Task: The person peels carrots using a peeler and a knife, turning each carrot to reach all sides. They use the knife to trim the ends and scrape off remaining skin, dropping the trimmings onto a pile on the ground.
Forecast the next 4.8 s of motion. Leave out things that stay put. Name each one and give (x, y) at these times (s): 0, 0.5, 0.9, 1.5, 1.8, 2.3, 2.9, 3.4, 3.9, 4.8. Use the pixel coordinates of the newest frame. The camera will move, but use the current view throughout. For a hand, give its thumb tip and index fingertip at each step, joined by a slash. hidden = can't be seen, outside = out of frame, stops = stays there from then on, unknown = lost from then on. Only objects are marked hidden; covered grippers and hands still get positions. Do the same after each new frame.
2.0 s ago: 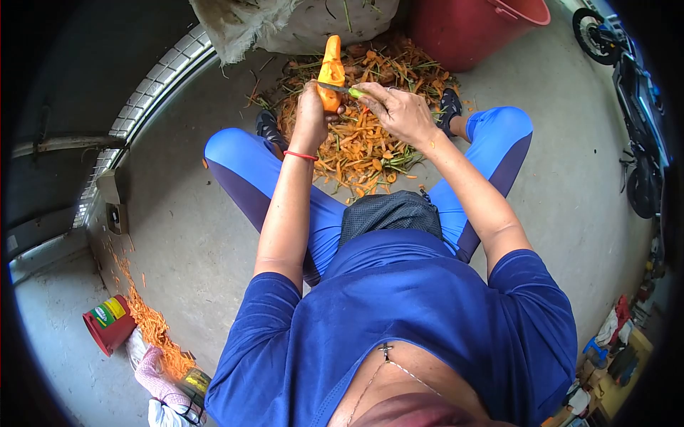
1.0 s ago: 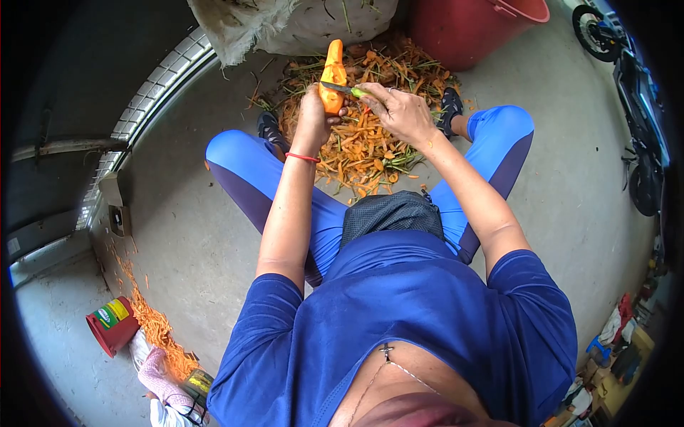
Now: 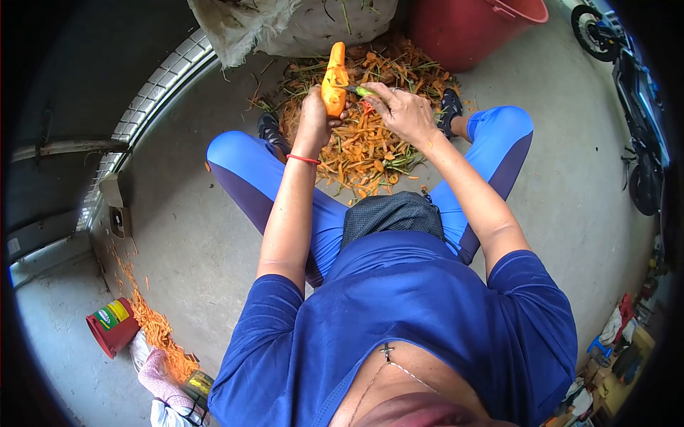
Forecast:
peeled carrot with gouged side: (336, 79) (342, 76) (337, 82) (347, 82) (348, 82) (344, 76) (342, 70) (391, 6) hidden hidden
green-handled knife: (361, 92) (362, 93) (381, 74) (370, 81) (372, 82) (368, 77) (371, 80) (440, 37) (439, 22) (427, 87)
orange plastic peeler: (368, 107) (368, 107) (368, 107) (368, 107) (368, 107) (368, 107) (368, 107) (368, 107) (368, 107) (384, 107)
left hand: (319, 85)/(344, 90) (323, 81)/(333, 95) (318, 87)/(330, 99) (323, 84)/(340, 98) (325, 84)/(340, 98) (325, 79)/(341, 86) (324, 78)/(331, 86) (398, 9)/(395, 17) outside (381, 80)/(381, 70)
right hand: (371, 99)/(369, 84) (369, 93)/(373, 89) (388, 76)/(385, 73) (380, 83)/(380, 82) (381, 80)/(379, 78) (376, 72)/(369, 86) (377, 72)/(372, 91) (444, 32)/(449, 42) (445, 20)/(450, 30) (382, 103)/(390, 108)

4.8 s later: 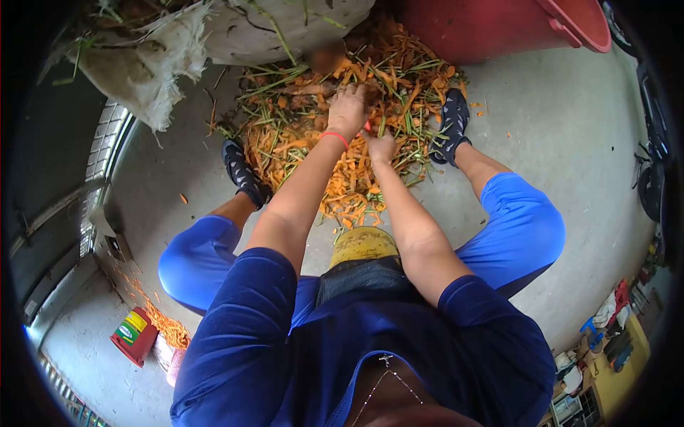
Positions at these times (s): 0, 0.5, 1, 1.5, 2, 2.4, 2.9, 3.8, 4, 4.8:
green-handled knife: (424, 126) (415, 141) (410, 140) (417, 137) (428, 134) (432, 125) outside (404, 40) (406, 20) (393, 31)
orange plastic peeler: (368, 126) (388, 132) (386, 138) (392, 135) (400, 124) (401, 110) outside outside (297, 24) (303, 79)
long tapered carrot: hidden hidden (350, 130) (352, 129) (353, 135) (356, 133) (220, 99) (300, 93) (279, 105) (207, 117)
left hand: (359, 105)/(359, 87) (366, 93)/(350, 78) (304, 147)/(282, 152) (334, 151)/(322, 136) (337, 162)/(324, 150) (346, 154)/(336, 149) (194, 168)/(214, 109) (241, 135)/(311, 119) (235, 133)/(286, 112) (169, 144)/(218, 103)
right hand: (363, 128)/(374, 131) (401, 132)/(404, 136) (398, 138)/(401, 134) (402, 133)/(406, 131) (408, 126)/(411, 129) (414, 115)/(414, 117) outside outside outside (316, 67)/(316, 51)

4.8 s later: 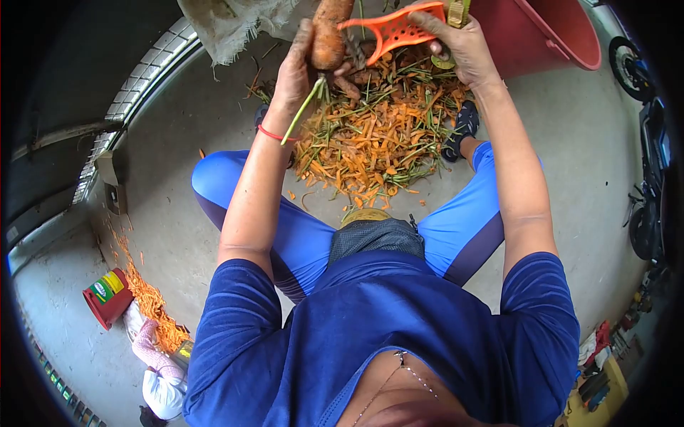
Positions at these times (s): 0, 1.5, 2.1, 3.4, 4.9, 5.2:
green-handled knife: (456, 15) (462, 16) (434, 15) (409, 21) (419, 17) (479, 16)
orange plastic peeler: (398, 30) (407, 35) (378, 46) (363, 63) (370, 56) (427, 16)
long tapered carrot: (331, 28) (349, 73) (336, 42) (350, 43) (357, 43) (362, 56)
left hand: (308, 26)/(338, 25) (324, 55)/(357, 58) (311, 46)/(340, 45) (321, 51)/(345, 50) (325, 46)/(350, 53) (337, 49)/(363, 53)
right hand: (418, 19)/(414, 15) (425, 26)/(426, 27) (398, 29)/(397, 27) (376, 44)/(375, 43) (383, 41)/(383, 40) (443, 8)/(445, 14)

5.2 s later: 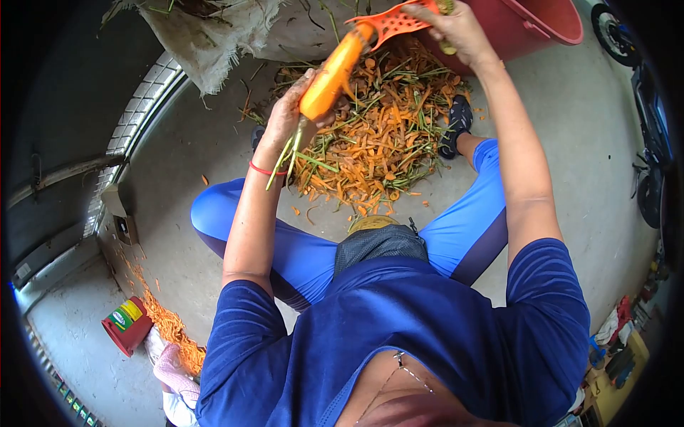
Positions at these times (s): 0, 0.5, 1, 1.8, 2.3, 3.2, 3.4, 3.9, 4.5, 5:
green-handled knife: (445, 11) (482, 0) (380, 27) (379, 29) (469, 9) (460, 6) (448, 1) (437, 11) (378, 34) outside
orange plastic peeler: (392, 21) outside (336, 75) (338, 81) (423, 5) (407, 9) (388, 14) (387, 30) (336, 81) (413, 1)
long tapered carrot: (335, 74) (321, 75) (314, 60) (323, 60) (330, 77) (324, 79) (317, 75) (330, 85) (315, 67) (316, 74)
left hand: (309, 71)/(336, 70) (296, 74)/(329, 73) (293, 69)/(318, 66) (296, 68)/(323, 66) (303, 80)/(330, 75) (297, 80)/(333, 81) (293, 78)/(320, 76) (307, 78)/(336, 79) (297, 71)/(323, 70) (296, 70)/(330, 71)
right hand: (406, 11)/(411, 16) outside (348, 59)/(348, 55) (348, 63)/(348, 59) outside outside (407, 5)/(411, 6) (402, 15)/(405, 17) (345, 68)/(346, 61) outside

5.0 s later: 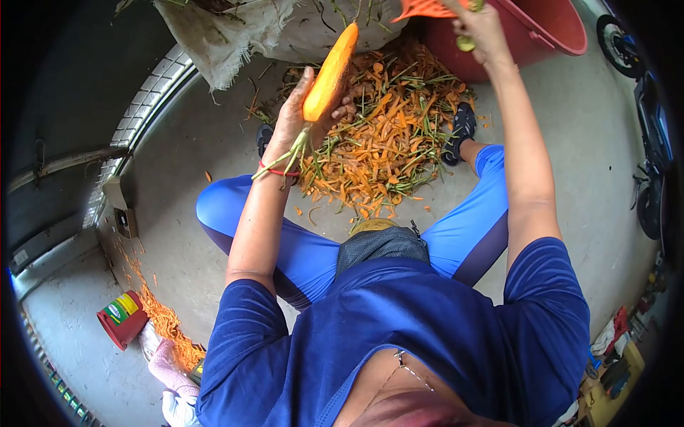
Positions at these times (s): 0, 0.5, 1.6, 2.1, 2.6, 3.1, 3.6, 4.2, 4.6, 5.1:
green-handled knife: (471, 9) (393, 36) (434, 21) (393, 40) (478, 10) (386, 38) (410, 16) (473, 4) (377, 40) (472, 2)
orange plastic peeler: (425, 9) (351, 78) (389, 45) (352, 85) (435, 7) (343, 82) (363, 52) (431, 3) (336, 85) outside
long tapered carrot: (330, 74) (330, 70) (335, 84) (339, 74) (340, 86) (323, 71) (318, 70) (333, 77) (319, 69) (331, 75)
left hand: (311, 69)/(344, 72) (309, 71)/(337, 72) (316, 76)/(344, 76) (316, 74)/(338, 76) (315, 75)/(348, 81) (306, 68)/(332, 62) (295, 69)/(326, 65) (307, 72)/(339, 71) (296, 69)/(329, 64) (309, 71)/(338, 71)
right hand: outside/(441, 8) (361, 65)/(364, 60) (403, 34)/(404, 32) (363, 65)/(362, 58) outside/(447, 4) (353, 66)/(352, 59) (378, 38)/(380, 40) outside (345, 72)/(348, 66) outside/(432, 4)

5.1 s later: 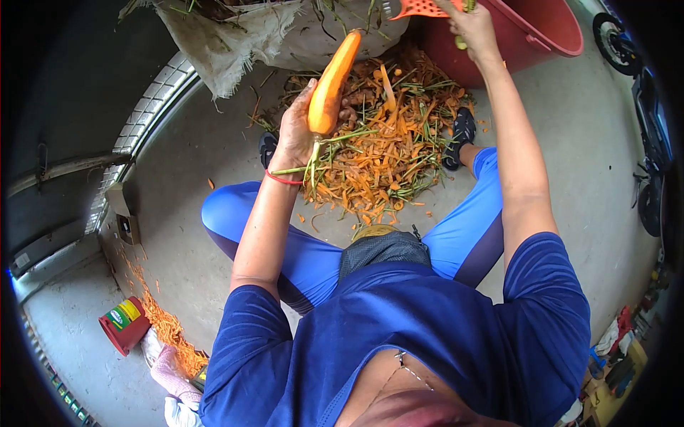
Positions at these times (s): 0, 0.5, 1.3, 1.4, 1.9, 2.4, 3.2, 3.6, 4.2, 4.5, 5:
green-handled knife: (468, 9) (419, 19) (463, 11) (470, 11) (403, 28) (416, 31) (414, 54) (387, 54) (396, 72) (388, 67) (402, 67)
orange plastic peeler: (420, 7) (375, 42) (418, 14) (424, 9) (365, 69) (372, 62) (387, 73) (394, 112) stops
long tapered carrot: (332, 83) (331, 91) (332, 85) (329, 82) (337, 82) (320, 89) (329, 97) (328, 89) (342, 85) (334, 84) (349, 91)
left hand: (312, 80)/(340, 80) (313, 79)/(339, 80) (309, 80)/(340, 79) (307, 77)/(342, 78) (313, 78)/(344, 80) (295, 84)/(332, 83) (313, 90)/(337, 91) (338, 109)/(323, 86) (350, 112)/(339, 81) (333, 107)/(325, 72) (344, 114)/(340, 83)
right hand: (423, 6)/(430, 11) (389, 27)/(393, 28) (428, 4)/(436, 13) (427, 2)/(433, 10) (379, 48)/(381, 43) (384, 50)/(387, 54) (396, 61)/(405, 69) (374, 66)/(382, 72) (388, 84)/(400, 90) (381, 75)/(381, 68) (403, 75)/(414, 78)

